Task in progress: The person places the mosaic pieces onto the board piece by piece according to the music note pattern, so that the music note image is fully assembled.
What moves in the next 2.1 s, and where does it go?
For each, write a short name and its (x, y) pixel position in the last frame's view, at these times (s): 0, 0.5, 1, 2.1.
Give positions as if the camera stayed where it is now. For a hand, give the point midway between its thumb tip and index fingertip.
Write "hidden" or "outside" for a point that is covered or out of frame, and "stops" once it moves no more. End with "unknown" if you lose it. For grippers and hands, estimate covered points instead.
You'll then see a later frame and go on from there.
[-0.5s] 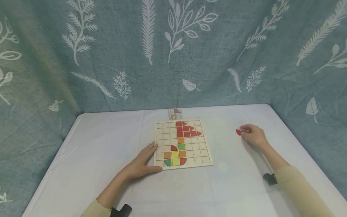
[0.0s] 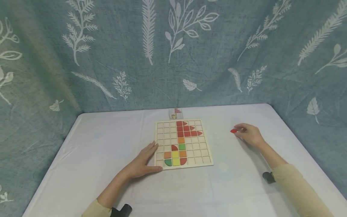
red quarter-circle mosaic piece: (234, 131) (221, 131) (196, 136) hidden
right hand: (227, 130) (214, 130) (189, 135) unknown

